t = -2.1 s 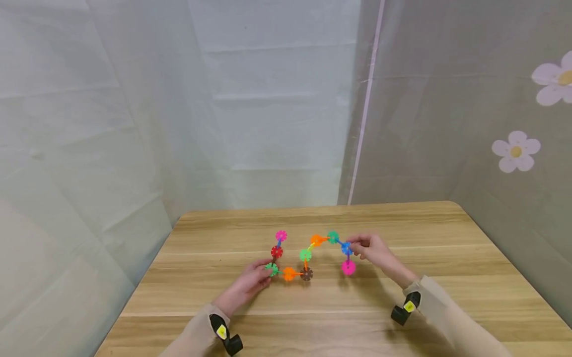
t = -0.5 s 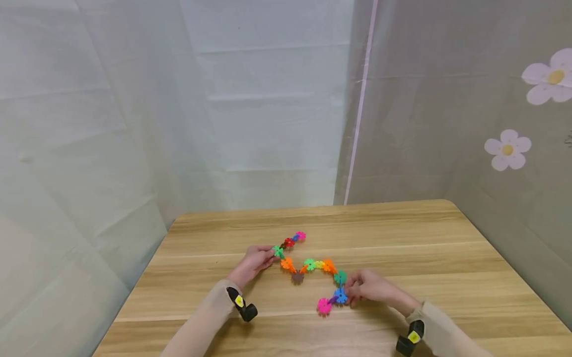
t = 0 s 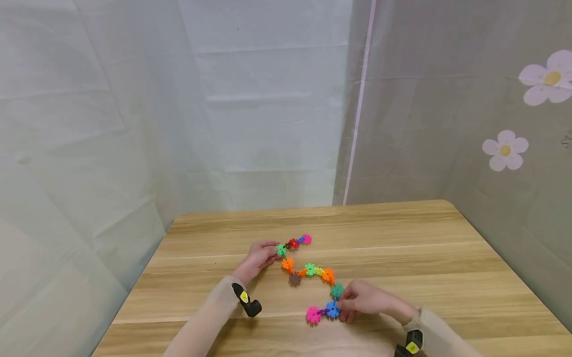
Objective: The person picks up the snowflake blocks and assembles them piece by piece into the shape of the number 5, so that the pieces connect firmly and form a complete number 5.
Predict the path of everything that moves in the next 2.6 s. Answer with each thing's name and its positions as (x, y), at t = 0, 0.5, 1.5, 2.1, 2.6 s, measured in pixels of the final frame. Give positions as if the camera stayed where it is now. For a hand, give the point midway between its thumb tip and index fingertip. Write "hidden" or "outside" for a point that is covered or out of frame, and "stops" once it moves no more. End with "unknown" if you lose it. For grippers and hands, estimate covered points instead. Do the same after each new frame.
right hand: (329, 312) (322, 321) (311, 319) stops

